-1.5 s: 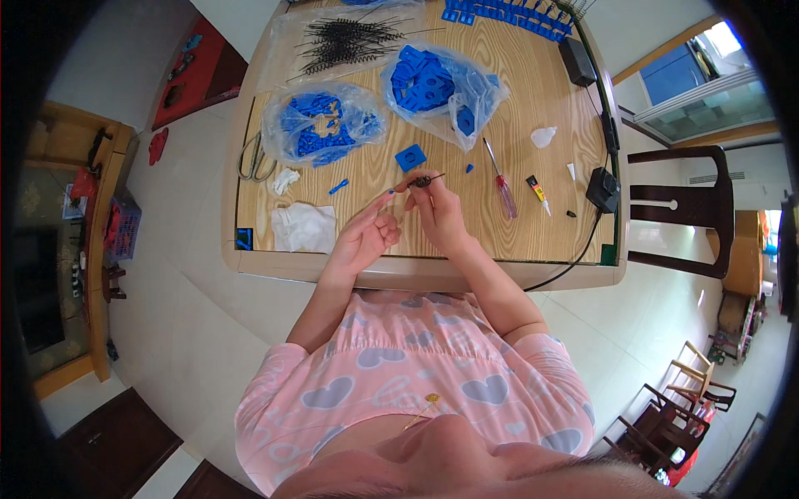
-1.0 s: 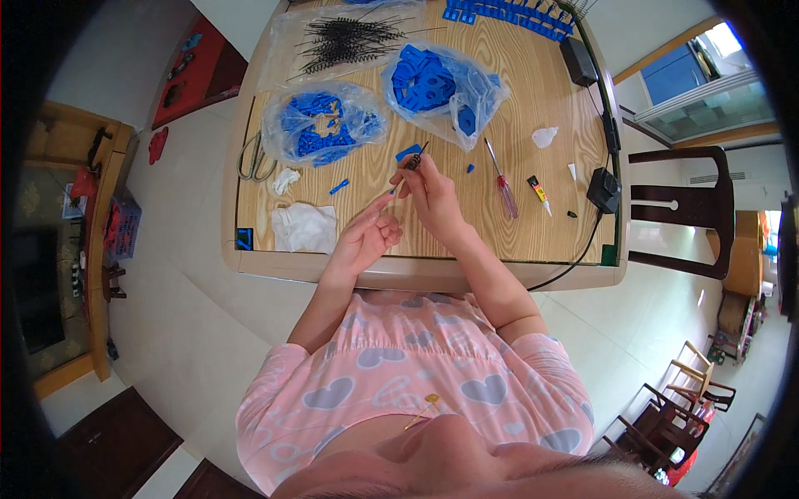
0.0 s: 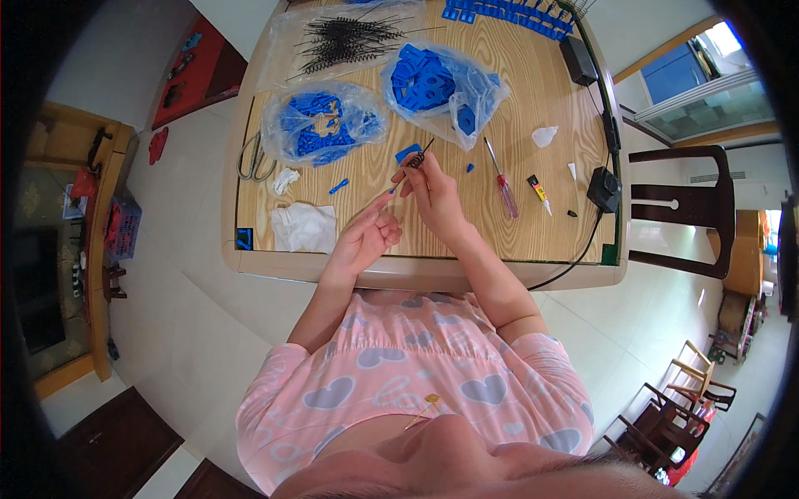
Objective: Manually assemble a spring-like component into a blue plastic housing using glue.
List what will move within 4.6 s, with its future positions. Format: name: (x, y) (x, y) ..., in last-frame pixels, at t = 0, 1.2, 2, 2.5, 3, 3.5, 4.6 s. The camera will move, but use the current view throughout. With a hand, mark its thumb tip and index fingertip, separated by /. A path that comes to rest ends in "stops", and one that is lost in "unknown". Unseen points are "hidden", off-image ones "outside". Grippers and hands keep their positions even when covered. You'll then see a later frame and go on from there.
black coiled spring wire with blue tip: (416, 162) (415, 163) (415, 164) (416, 164) (404, 247) (400, 262) (390, 143)
left hand: (372, 212)/(394, 193) (372, 212)/(394, 194) (371, 213)/(393, 194) (371, 213)/(393, 194) (369, 212)/(381, 187) (374, 212)/(383, 191) (357, 178)/(354, 177)
right hand: (409, 172)/(409, 169) (407, 173)/(407, 169) (408, 175)/(407, 171) (407, 175)/(408, 171) (398, 242)/(390, 229) (398, 260)/(390, 246) (379, 168)/(376, 154)

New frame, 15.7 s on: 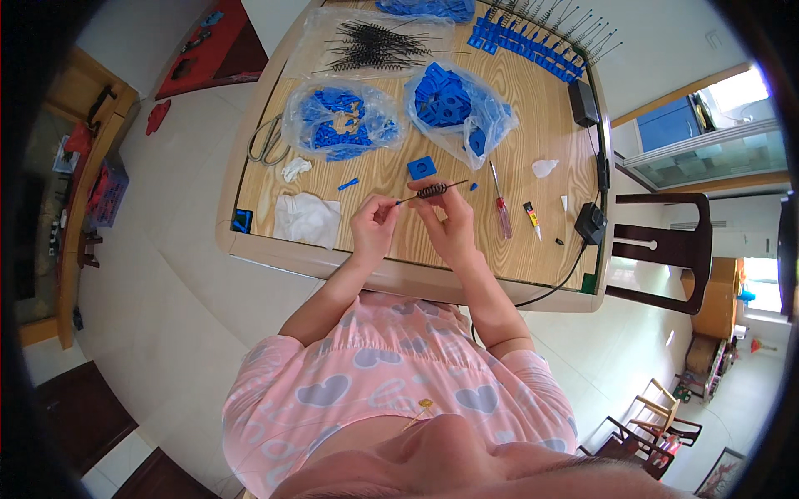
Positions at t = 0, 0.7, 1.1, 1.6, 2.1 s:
black coiled spring wire with blue tip: (432, 191) (424, 166) (430, 173) (508, 172) (497, 179)
left hand: (398, 206)/(397, 205) (384, 183)/(381, 175) (382, 178)/(381, 172) (313, 201)/(317, 172) outside
right hand: (425, 196)/(423, 186) (417, 180)/(413, 163) (423, 183)/(418, 169) (478, 180)/(479, 161) (476, 190)/(479, 170)

